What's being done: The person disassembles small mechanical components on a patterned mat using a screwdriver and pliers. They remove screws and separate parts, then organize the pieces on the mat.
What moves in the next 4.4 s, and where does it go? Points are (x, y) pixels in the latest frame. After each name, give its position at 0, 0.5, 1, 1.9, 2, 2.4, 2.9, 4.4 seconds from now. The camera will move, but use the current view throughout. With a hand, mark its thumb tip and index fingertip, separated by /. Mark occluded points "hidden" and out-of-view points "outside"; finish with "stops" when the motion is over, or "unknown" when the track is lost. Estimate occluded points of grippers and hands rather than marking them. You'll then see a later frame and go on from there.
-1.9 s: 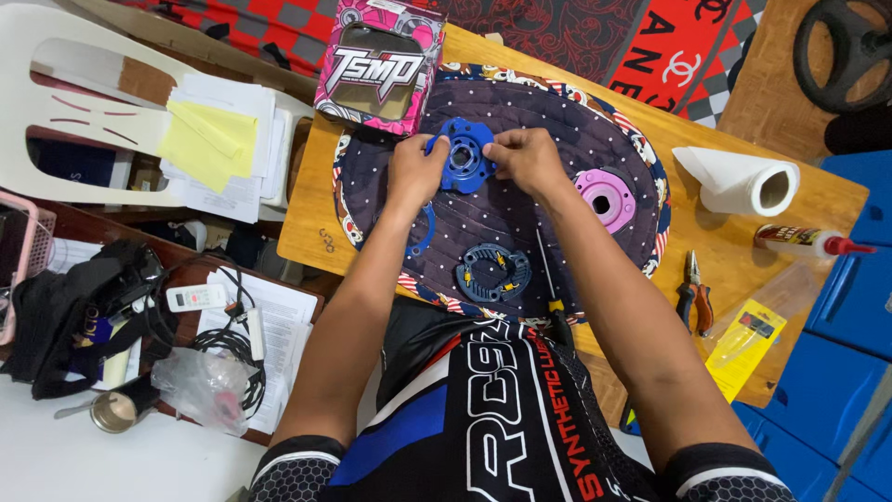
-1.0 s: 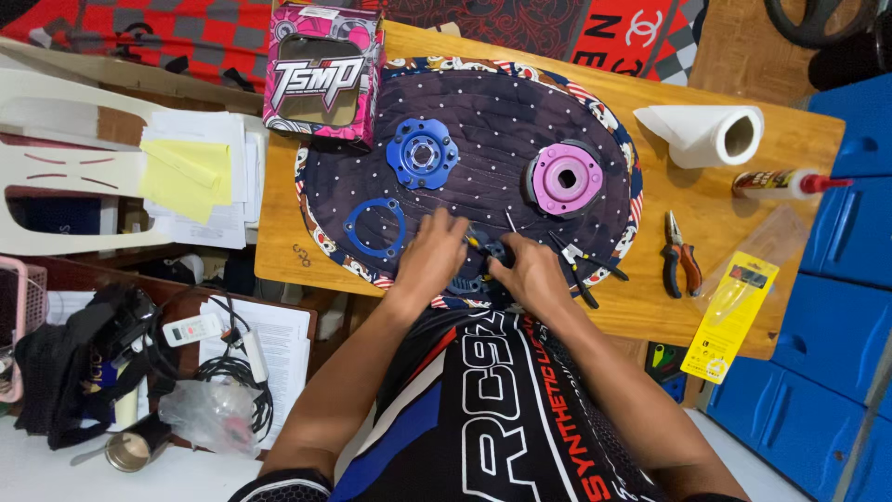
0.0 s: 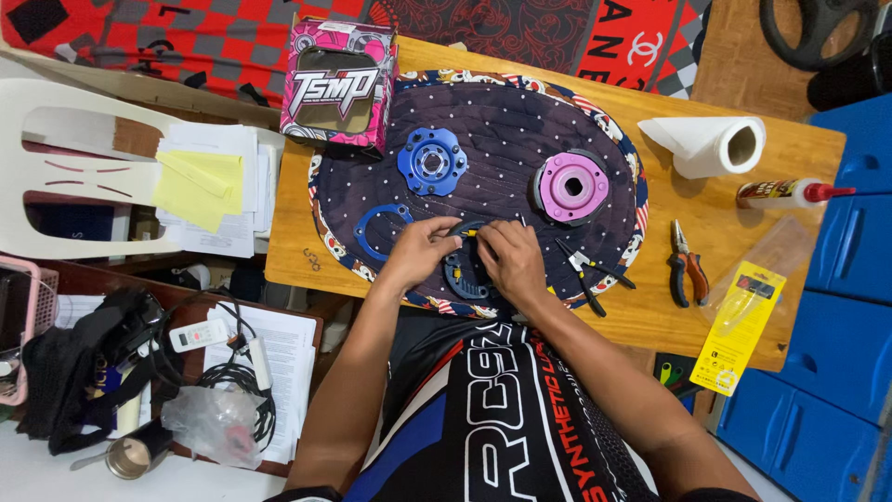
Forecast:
dark curved clutch shoe: (478, 226) (475, 232) (482, 235) hidden hidden hidden (472, 249) (494, 260)
dark curved clutch shoe: (450, 240) (450, 245) (453, 243) (454, 259) (454, 256) (446, 254) (443, 252) (455, 258)
dark curved clutch shoe: (464, 283) (460, 281) (472, 287) (484, 289) (482, 286) (470, 282) (465, 281) (479, 286)
small yellow spring: (471, 233) (472, 231) (478, 191) (469, 201) stops
left hand: (460, 243)/(460, 223) (458, 243)/(459, 228) (455, 238)/(451, 221) (464, 270)/(444, 267) (465, 266)/(454, 263) (455, 261)/(457, 258) (453, 259)/(448, 260) (465, 267)/(463, 261)
right hand: (480, 244)/(481, 234) (479, 240)/(481, 231) (486, 200)/(489, 195) (468, 251)/(456, 229) (471, 251)/(460, 227) (468, 255)/(468, 246) (468, 259)/(479, 237) (487, 264)/(495, 244)

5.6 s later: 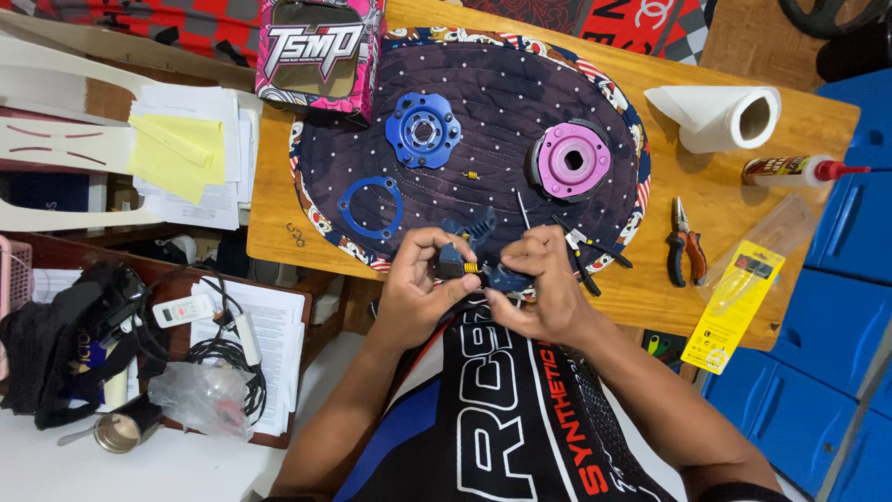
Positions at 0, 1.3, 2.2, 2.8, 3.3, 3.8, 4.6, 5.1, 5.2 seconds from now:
dark curved clutch shoe: (507, 278) (507, 112) (505, 133) stops
dark curved clutch shoe: (449, 261) (443, 234) (456, 227) (463, 227) (449, 229) (444, 229) (436, 229) stops
dark curved clutch shoe: (474, 227) (479, 262) (476, 261) (479, 262) (483, 262) (481, 253) (493, 243) (444, 233) (418, 235)
small yellow spring: hidden (452, 239) (462, 218) (481, 191) (470, 188) stops
small yellow spring: hidden hidden hidden hidden (486, 243) (486, 241) (501, 231) (493, 208) (487, 214)
left hand: (474, 282)/(455, 245) (443, 235)/(454, 222) (445, 213)/(464, 215) (456, 220)/(466, 219) (436, 211)/(455, 214) (446, 224)/(440, 206) (488, 241)/(487, 225) (439, 240)/(432, 216) (411, 241)/(407, 219)
right hand: (493, 286)/(512, 257) (496, 104)/(506, 94) (472, 221)/(471, 212) (490, 200)/(492, 195) (494, 189)/(497, 184) (491, 247)/(490, 235) (516, 235)/(513, 225) (502, 216)/(507, 211) (495, 220)/(500, 217)

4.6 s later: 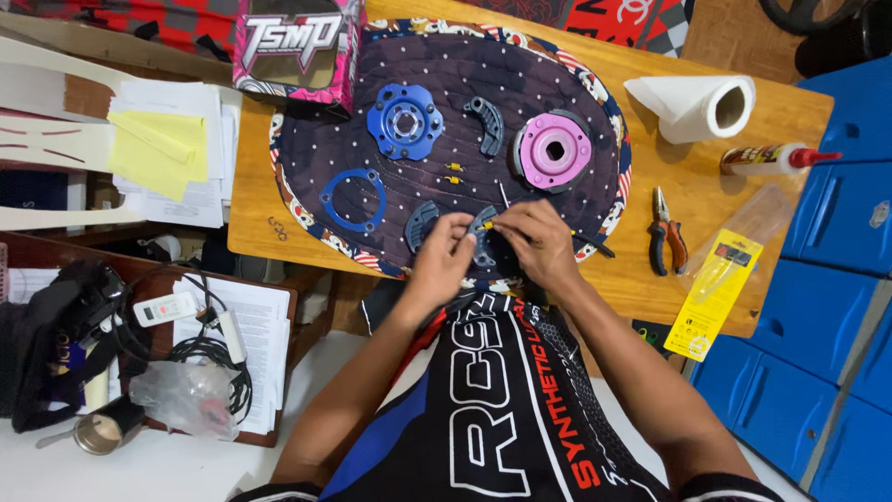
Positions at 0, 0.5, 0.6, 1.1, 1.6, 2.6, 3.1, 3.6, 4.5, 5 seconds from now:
dark curved clutch shoe: (420, 224) (420, 224) (420, 224) (420, 224) (430, 234) (371, 211) (292, 154) (417, 171) stops
dark curved clutch shoe: (479, 237) (430, 227) (404, 229) (394, 244) (398, 253) (310, 215) (253, 150) (382, 176) stops
small yellow spring: (488, 224) (479, 202) (473, 208) (459, 187) (466, 199) stops
pink TSMP box: (297, 47) (297, 47) (297, 47) (297, 47) (297, 47) (297, 47) (297, 47) (316, 43) (164, 317) (233, 357)
left hand: (474, 235)/(474, 218) (425, 234)/(418, 211) (397, 236)/(393, 214) (389, 258)/(388, 237) (391, 259)/(390, 240) (322, 217)/(300, 201) (270, 157)/(247, 140) (250, 62)/(247, 62) (148, 379)/(150, 374) (221, 411)/(215, 414)
right hand: (501, 228)/(499, 219) (488, 210)/(492, 204) (481, 214)/(486, 210) (468, 191)/(473, 181) (432, 263)/(425, 202) (370, 239)/(370, 180) (295, 190)/(292, 153) (337, 62)/(358, 45) (175, 313)/(155, 288) (249, 352)/(234, 328)

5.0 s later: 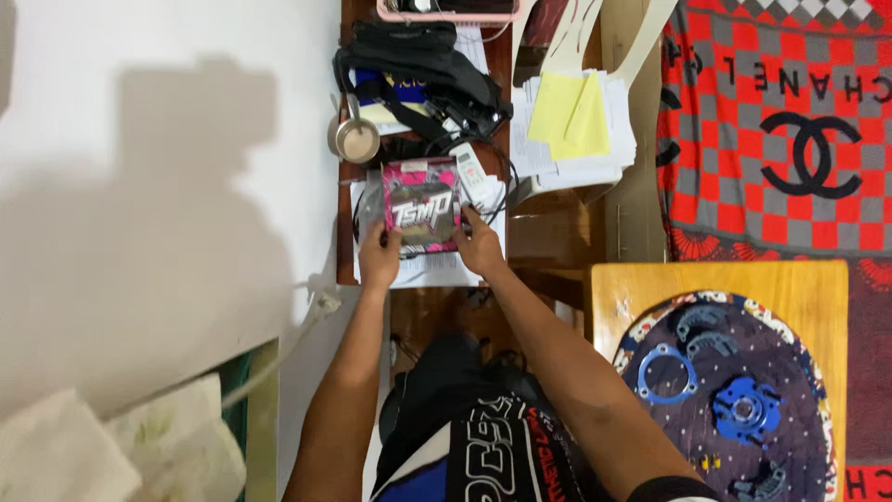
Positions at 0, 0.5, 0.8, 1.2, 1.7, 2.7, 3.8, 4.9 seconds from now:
blue clutch base plate: (746, 410) (746, 410) (746, 410) (746, 410) (812, 307) (815, 334) stops
dark curved clutch shoe: (762, 482) (762, 482) (762, 482) (762, 482) (762, 482) (762, 482) (769, 276) (759, 267)
dark curved clutch shoe: (709, 343) (709, 343) (709, 343) (709, 343) (709, 343) (758, 256) (759, 263) (751, 243)
dark curved clutch shoe: (698, 319) (698, 319) (698, 319) (736, 232) (721, 218) (740, 222) (747, 245) (744, 231)
pink TSMP box: (422, 206) (416, 217) (434, 172) stops
left hand: (397, 227)/(387, 221) (391, 241)/(370, 225) (554, 259)/(552, 236) (738, 249)/(752, 217) (734, 228)/(732, 205) (752, 230)/(758, 207) (757, 255)/(768, 233) (735, 256)/(797, 218)
right hand: (454, 228)/(463, 205) (449, 230)/(461, 207) (565, 242)/(570, 219) (814, 359)/(824, 354) (755, 306)/(836, 294) (733, 260)/(814, 255) (780, 291)/(787, 266) (769, 327)/(870, 332)

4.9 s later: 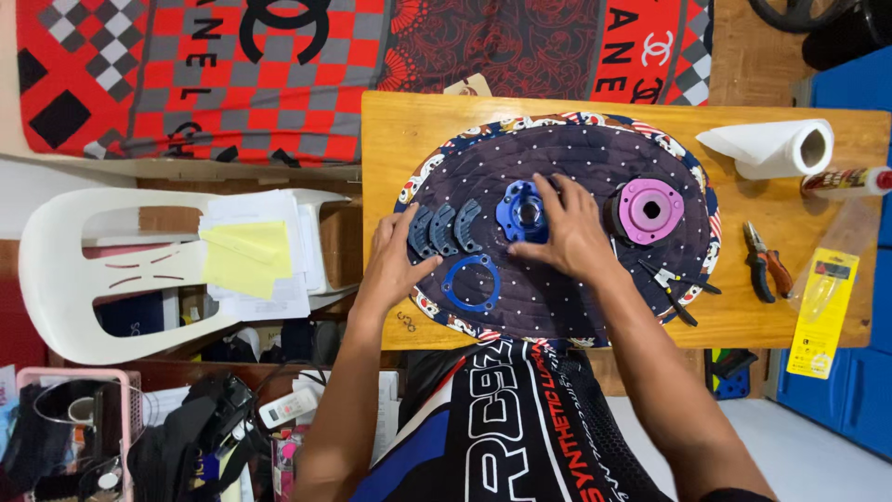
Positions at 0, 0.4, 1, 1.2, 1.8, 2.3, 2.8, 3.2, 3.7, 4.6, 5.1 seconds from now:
blue clutch base plate: (527, 213) (512, 204) (492, 179) (509, 236) (454, 294) (459, 296) (459, 295) (449, 300) (443, 303) (384, 338) (384, 338)
blue retaining ring: (471, 282) (471, 282) (461, 289) (451, 295) (399, 319) (464, 304) (523, 314) (504, 315) (481, 326) stops
left hand: (437, 262)/(413, 202) (424, 256)/(398, 216) (447, 284)/(436, 273) (433, 290)/(425, 284) (366, 329)/(377, 321) (443, 307)/(442, 309) (439, 296)/(425, 297) (435, 296)/(418, 289) (430, 290)/(422, 295) (362, 320)/(349, 303) (356, 327)/(344, 318)
right hand: (512, 249)/(533, 176) (502, 241)/(514, 166) (482, 218)/(500, 145) (500, 278)/(515, 202) (455, 329)/(456, 268) (488, 291)/(486, 280) (545, 303)/(538, 297) (511, 296)/(519, 283) (465, 287)/(476, 284) (365, 304)/(353, 292) (421, 300)/(411, 287)

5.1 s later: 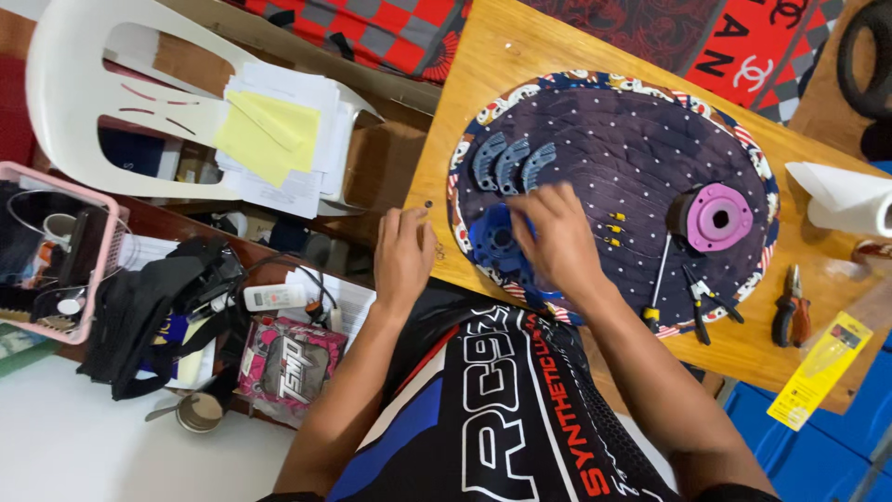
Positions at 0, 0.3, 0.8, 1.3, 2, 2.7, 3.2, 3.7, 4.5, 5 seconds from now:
blue clutch base plate: (498, 238) (506, 236) (491, 237) (511, 225) (525, 236) (533, 237) (552, 234) stops
blue retaining ring: (549, 289) (549, 289) (549, 289) (549, 289) (568, 269) (607, 173) (576, 96) (573, 89) stops
small yellow spring: (619, 216) (619, 216) (619, 216) (619, 216) (619, 216) hidden hidden (610, 209) (598, 222) (612, 218)
small black rubber damper: hidden hidden hidden (432, 208) (453, 209) stops
left hand: (429, 227)/(421, 214) (484, 277)/(474, 245) (470, 267)/(459, 247) (436, 255)/(428, 240) (529, 278)/(523, 206) (529, 273)/(524, 206) (547, 275)/(536, 206) (637, 245)/(631, 215) (629, 242)/(633, 217) (629, 255)/(629, 244)
right hand: (515, 220)/(511, 203) (500, 276)/(494, 253) (487, 254)/(488, 243) (433, 217)/(435, 201) (548, 290)/(581, 229) (584, 203)/(621, 146) (570, 118)/(596, 61) (656, 220)/(654, 200) (634, 234)/(637, 227) (646, 225)/(641, 226)

